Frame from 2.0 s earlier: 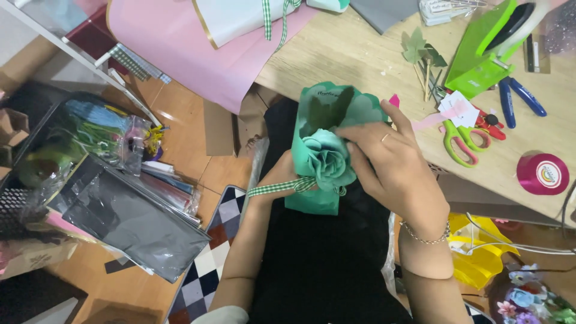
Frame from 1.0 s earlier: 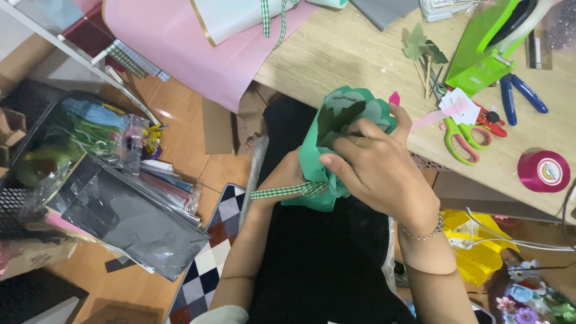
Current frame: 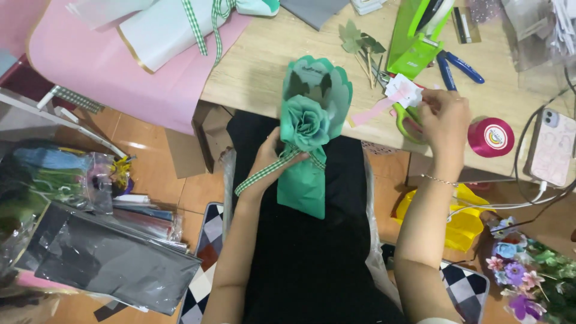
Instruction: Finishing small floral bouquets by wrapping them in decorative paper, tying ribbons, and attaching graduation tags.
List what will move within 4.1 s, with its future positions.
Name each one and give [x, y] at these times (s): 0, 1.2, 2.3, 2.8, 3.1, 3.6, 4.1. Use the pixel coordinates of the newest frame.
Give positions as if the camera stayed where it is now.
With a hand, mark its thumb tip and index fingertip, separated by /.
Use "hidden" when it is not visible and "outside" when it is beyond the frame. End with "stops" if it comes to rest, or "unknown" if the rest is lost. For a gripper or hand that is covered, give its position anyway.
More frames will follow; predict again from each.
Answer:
green paper-wrapped rose bouquet: [308, 135] [319, 124] stops
white Happy Graduation tag: [405, 90] [423, 80] [294, 105] [299, 106] [305, 112] [326, 127] [330, 124]
long wooden skewer: hidden hidden outside [569, 47] [471, 85] [330, 139] [325, 135]
left hand: [309, 158]/[297, 133] [328, 161]/[334, 140] [296, 120]/[292, 94] [292, 114]/[293, 105] [304, 123]/[308, 111] [327, 134]/[321, 114] [327, 138]/[327, 130]
right hand: [424, 107]/[424, 96] [425, 101]/[426, 92] outside outside [426, 117]/[437, 107] [332, 145]/[332, 137] [332, 139]/[339, 136]

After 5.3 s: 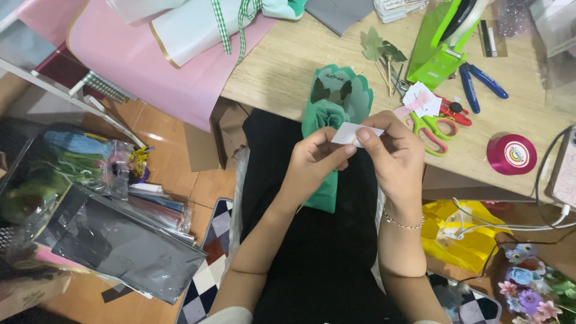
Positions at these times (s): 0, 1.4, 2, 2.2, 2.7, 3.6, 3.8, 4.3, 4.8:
white Happy Graduation tag: [356, 134] [344, 130] [344, 133] [343, 131] [346, 133] [347, 127] [353, 132] [358, 140] [361, 148]
long wooden skewer: [351, 146] [341, 138] [341, 139] [342, 137] [344, 138] [345, 140] [345, 140] [311, 169] [316, 168]
piece of clear tape: hidden hidden [472, 36] [463, 57] [465, 75] [351, 129] [355, 131] [358, 140] [361, 148]
left hand: [353, 150]/[348, 147] [339, 141]/[341, 130] [338, 142]/[340, 136] [339, 141]/[340, 135] [341, 143]/[343, 134] [346, 144]/[345, 140] [346, 144]/[346, 142] [350, 148]/[346, 146] [352, 152]/[351, 152]
right hand: [359, 130]/[359, 128] [497, 46]/[496, 39] [485, 34]/[511, 17] [477, 53]/[497, 44] [461, 74]/[464, 77] [358, 133]/[353, 129] [356, 130]/[370, 114] [361, 141]/[368, 125] [360, 150]/[362, 152]

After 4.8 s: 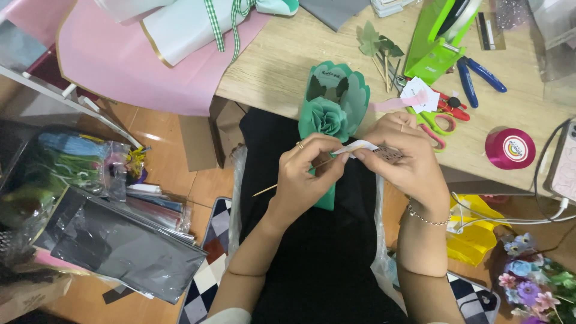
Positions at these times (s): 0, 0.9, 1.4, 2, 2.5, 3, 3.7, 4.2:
white Happy Graduation tag: [356, 148] [350, 147] [334, 135] [317, 128] [303, 122] [316, 118] [322, 120] [326, 121]
long wooden skewer: [311, 168] [333, 159] [316, 170] [304, 166] [301, 166] [324, 172] [327, 174] [328, 176]
green-handled scissors: [426, 117] [426, 117] [420, 119] [422, 101] [447, 92] [378, 163] [348, 162] [348, 154]
piece of clear tape: [356, 148] [350, 147] [334, 135] [317, 128] [303, 122] [315, 118] [321, 119] [325, 120]
pink paper strip: [398, 103] [398, 103] [398, 103] [398, 92] [393, 91] [383, 84] stops
left hand: [346, 152]/[346, 152] [359, 164]/[352, 152] [341, 143]/[336, 135] [327, 133]/[325, 131] [311, 128]/[312, 122] [328, 119]/[323, 124] [335, 121]/[331, 123] [338, 123]/[334, 125]
right hand: [354, 150]/[356, 151] [355, 157]/[359, 152] [425, 134]/[442, 119] [427, 119]/[442, 97] [458, 122]/[491, 97] [379, 217]/[371, 154] [341, 216]/[339, 156] [351, 209]/[338, 156]

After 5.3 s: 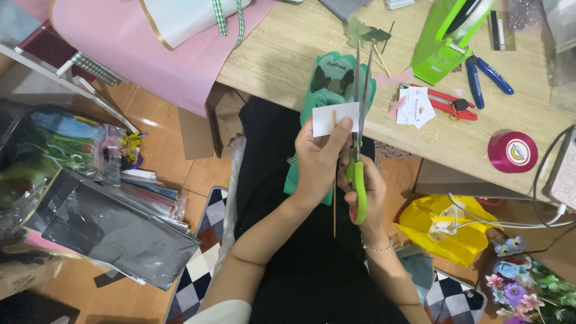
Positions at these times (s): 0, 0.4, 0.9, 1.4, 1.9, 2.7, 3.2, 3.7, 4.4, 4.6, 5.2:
white Happy Graduation tag: [336, 119] [335, 118] [335, 118] [325, 115] [370, 120] [345, 119] stops
long wooden skewer: [335, 174] [335, 174] [334, 174] [327, 165] [325, 176] [329, 175] [331, 177] [330, 176] [334, 175] stops
green-handled scissors: [356, 150] [355, 149] [354, 148] [365, 147] [375, 148] [366, 152] [365, 152] [362, 151] stops
left hand: [349, 122]/[344, 125] [349, 122]/[344, 125] [348, 121]/[343, 126] [340, 113]/[337, 114] [360, 147]/[356, 118] [337, 129]/[339, 121] [338, 127]/[336, 129] stops
right hand: [346, 201]/[343, 159] [343, 199]/[344, 158] [342, 196]/[344, 157] [353, 197]/[352, 154] [366, 199]/[358, 154] [357, 216]/[345, 152] [352, 217]/[348, 157] [344, 209]/[346, 157] [347, 203]/[351, 152] stops

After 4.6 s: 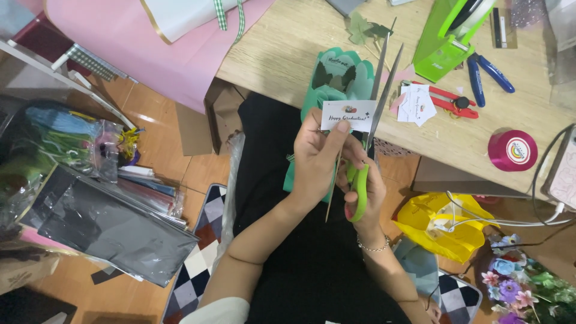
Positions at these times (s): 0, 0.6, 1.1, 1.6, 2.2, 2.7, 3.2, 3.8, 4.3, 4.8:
white Happy Graduation tag: [348, 115] [348, 116] [343, 116] [373, 171] [336, 194] [312, 176] [320, 184] [294, 175] [298, 171] [303, 172]
long wooden skewer: [337, 173] [337, 173] [329, 162] hidden hidden hidden hidden hidden hidden hidden
green-handled scissors: [365, 146] [366, 145] [369, 144] [361, 136] [356, 156] [339, 150] [347, 156] [324, 146] [326, 143] [331, 144]
left hand: [343, 124]/[339, 125] [343, 124]/[340, 124] [340, 124]/[339, 120] [368, 175]/[367, 168] [333, 196]/[342, 191] [313, 182]/[320, 179] [315, 193]/[325, 189] [294, 175]/[299, 174] [297, 172]/[301, 172] [302, 173]/[307, 172]
right hand: [349, 201]/[353, 150] [349, 201]/[350, 152] [344, 183]/[364, 145] [343, 175]/[378, 153] [390, 158]/[390, 131] [390, 147]/[412, 117] [357, 137]/[359, 126] [455, 128]/[467, 122] [445, 131]/[472, 108] [452, 139]/[465, 135]

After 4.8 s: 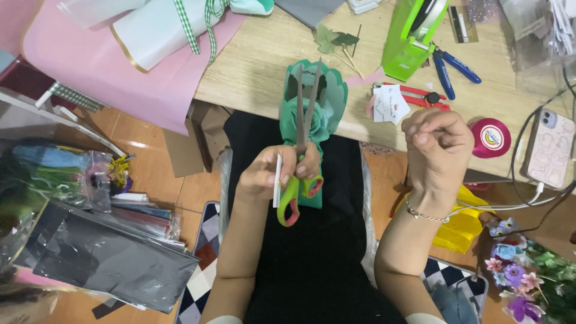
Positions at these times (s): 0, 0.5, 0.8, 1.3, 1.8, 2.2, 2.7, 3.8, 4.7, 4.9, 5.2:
white Happy Graduation tag: [277, 180] [281, 180] [282, 179] [282, 179] [281, 179] [281, 179] [277, 180] [302, 138] [369, 100] [347, 78] [391, 72]
long wooden skewer: hidden hidden hidden hidden hidden hidden hidden hidden [335, 126] [318, 114] [341, 116]
green-handled scissors: [301, 151] [304, 150] [304, 150] [305, 150] [303, 150] [303, 150] [299, 151] [288, 136] [288, 129] [274, 127] [282, 126]
left hand: [276, 181]/[281, 180] [281, 181]/[283, 179] [282, 181]/[284, 179] [282, 180]/[286, 179] [282, 180]/[284, 179] [278, 181]/[283, 179] [276, 179]/[280, 178] [296, 143]/[301, 133] [312, 148]/[311, 144] [303, 141]/[304, 138] [303, 141]/[308, 139]
right hand: [417, 134]/[429, 130] [442, 139]/[433, 126] [436, 134]/[437, 132] [421, 134]/[436, 116] [425, 134]/[441, 112] [432, 125]/[442, 122] [359, 83]/[349, 76] [360, 71]/[361, 76] [370, 105]/[376, 100] [330, 136]/[323, 110] [334, 125]/[324, 123]

